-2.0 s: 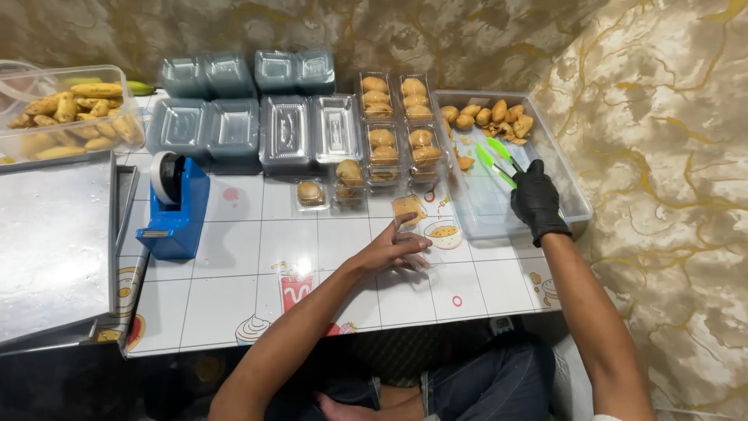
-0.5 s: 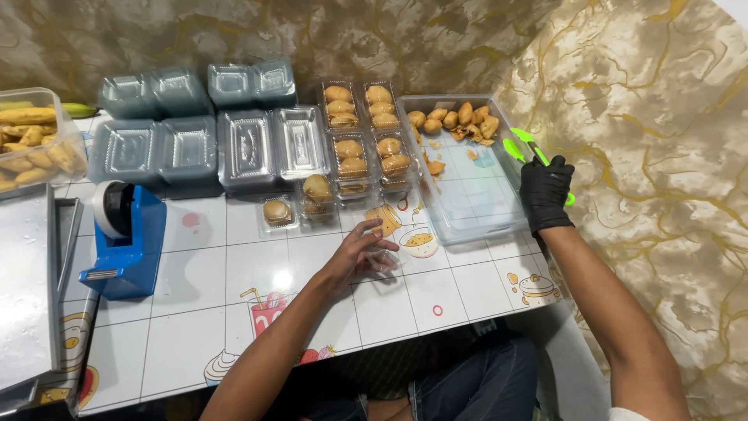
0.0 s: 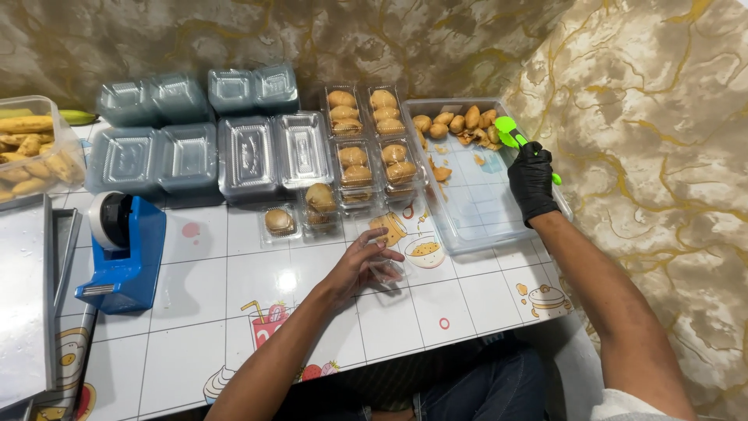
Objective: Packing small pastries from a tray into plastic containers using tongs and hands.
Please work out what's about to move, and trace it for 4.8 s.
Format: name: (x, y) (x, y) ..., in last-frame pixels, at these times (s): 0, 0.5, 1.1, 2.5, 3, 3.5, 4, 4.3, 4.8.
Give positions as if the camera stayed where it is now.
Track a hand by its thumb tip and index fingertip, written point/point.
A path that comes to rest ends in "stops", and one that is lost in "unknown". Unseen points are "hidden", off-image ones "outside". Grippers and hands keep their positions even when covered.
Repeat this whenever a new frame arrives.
green tongs: (521, 144) (521, 154) (511, 150) (518, 144) (535, 148) (521, 149) (510, 145) (507, 145) (502, 145)
right hand: (527, 158)/(536, 146) (533, 170)/(533, 158) (518, 170)/(518, 160) (517, 157)/(520, 145) (533, 168)/(538, 156) (520, 156)/(523, 157) (503, 144)/(509, 148) (504, 145)/(511, 154) (482, 154)/(486, 146)

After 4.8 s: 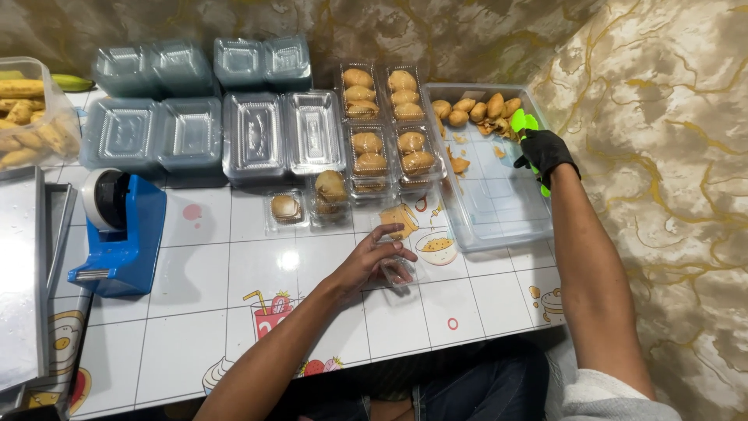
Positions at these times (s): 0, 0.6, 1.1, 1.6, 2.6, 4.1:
green tongs: (531, 138) (521, 139) (529, 140) (566, 181) (577, 188) (514, 186)
broken golden pastry: (511, 127) (511, 127) (514, 129) (522, 143) (480, 195) (490, 198)
left hand: (401, 245)/(404, 228) (401, 245)/(404, 228) (403, 241)/(405, 224) (404, 236)/(408, 223) (392, 227)/(400, 218) (398, 230)/(402, 221)
right hand: (509, 147)/(512, 137) (513, 143)/(514, 137) (517, 146)/(519, 145) (549, 188)/(550, 173) (554, 202)/(557, 185) (491, 195)/(493, 193)

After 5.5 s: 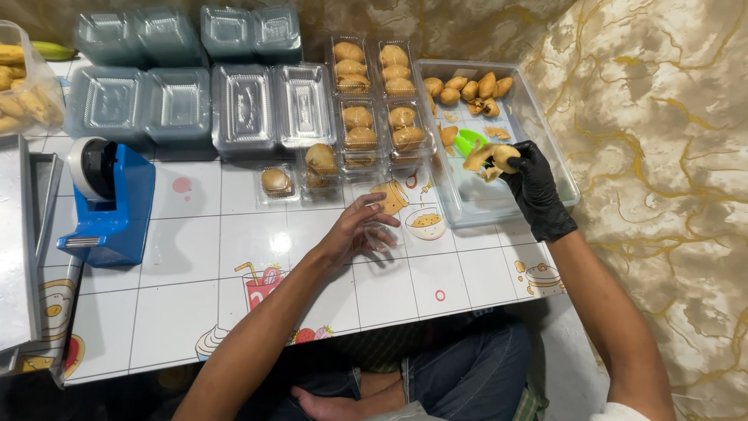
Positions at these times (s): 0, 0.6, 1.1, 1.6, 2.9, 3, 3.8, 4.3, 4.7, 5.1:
broken golden pastry: (498, 158) (500, 155) (481, 171) (398, 221) (384, 231) (386, 234) (386, 231) (383, 204) (388, 210) (390, 208)
small clear plastic clamshell container: (379, 240) (374, 228) (379, 238) (386, 237) (386, 232) (388, 233) (379, 228) (378, 202) (384, 207) (387, 205)
left hand: (379, 206)/(386, 198) (385, 211)/(380, 198) (387, 212)/(385, 198) (366, 197)/(385, 200) (364, 199)/(376, 199) (366, 199)/(375, 201) (357, 190)/(371, 205) (361, 209)/(363, 192) (374, 218)/(376, 196) (371, 220)/(369, 199)
right hand: (500, 156)/(505, 152) (498, 152)/(503, 144) (488, 158)/(484, 157) (403, 217)/(410, 200) (419, 201)/(418, 193) (410, 199)/(409, 187) (391, 195)/(396, 184) (401, 193)/(396, 181) (389, 207)/(391, 191) (385, 207)/(392, 186)

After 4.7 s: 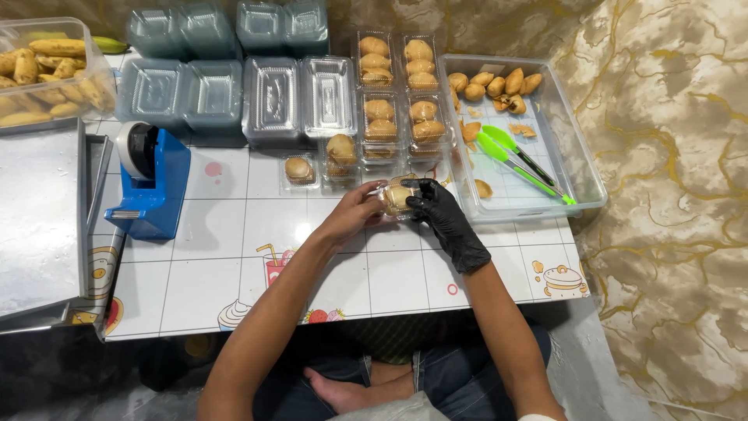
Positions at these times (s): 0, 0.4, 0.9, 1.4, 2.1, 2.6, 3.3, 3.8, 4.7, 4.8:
left hand: (387, 208)/(391, 187) (385, 210)/(385, 190) (387, 204)/(388, 209) (319, 235)/(320, 248) (118, 188)/(122, 189) (115, 190)/(123, 191) (124, 226)/(132, 225) (142, 231)/(152, 226) (397, 198)/(401, 166) (394, 199)/(396, 167)

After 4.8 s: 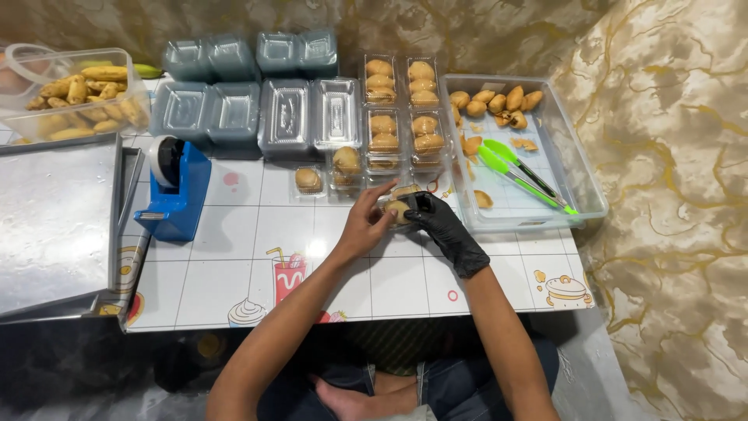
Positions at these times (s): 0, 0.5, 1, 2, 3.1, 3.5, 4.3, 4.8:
broken golden pastry: (397, 212) (404, 230) (391, 217) (383, 211) stops
small clear plastic clamshell container: (401, 208) (403, 232) (389, 216) (382, 213) (386, 212) (386, 213) (379, 209) (385, 211)
left hand: (395, 211)/(397, 182) (400, 226)/(406, 197) (389, 219)/(379, 188) (387, 216)/(380, 195) (391, 218)/(384, 194) (390, 218)/(383, 194) (385, 213)/(372, 190) (389, 216)/(377, 192)
right hand: (401, 212)/(404, 198) (414, 200)/(415, 186) (427, 195)/(427, 192) (406, 216)/(409, 215) (397, 217)/(405, 204) (401, 209)/(408, 198) (409, 207)/(414, 189) (404, 211)/(411, 191)

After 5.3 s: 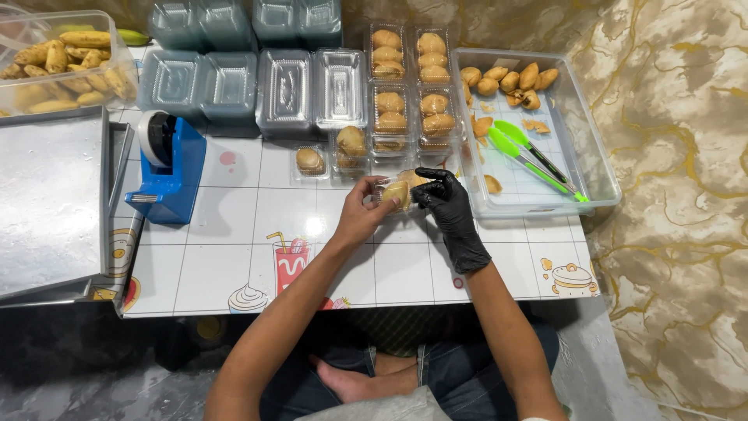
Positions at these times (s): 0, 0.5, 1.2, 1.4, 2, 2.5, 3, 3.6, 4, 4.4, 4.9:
broken golden pastry: (395, 194) (397, 193) (288, 155) (300, 152) (309, 151) stops
small clear plastic clamshell container: (394, 194) (395, 194) (282, 156) (298, 153) (307, 152) stops
left hand: (398, 203)/(388, 180) (400, 202)/(388, 180) (278, 152)/(272, 149) (290, 148)/(281, 148) (292, 137)/(277, 141) (317, 174)/(290, 141) (309, 190)/(279, 149) (298, 186)/(274, 147) (286, 144)/(282, 123) (312, 39)/(313, 16) (309, 37)/(314, 29)
right hand: (413, 191)/(421, 170) (419, 189)/(425, 169) (431, 175)/(433, 167) (427, 175)/(428, 168) (422, 178)/(423, 172) (420, 180)/(421, 174) (417, 182)/(418, 175) (418, 184)/(419, 179) (407, 185)/(415, 191) (405, 189)/(413, 205) (404, 190)/(415, 207)

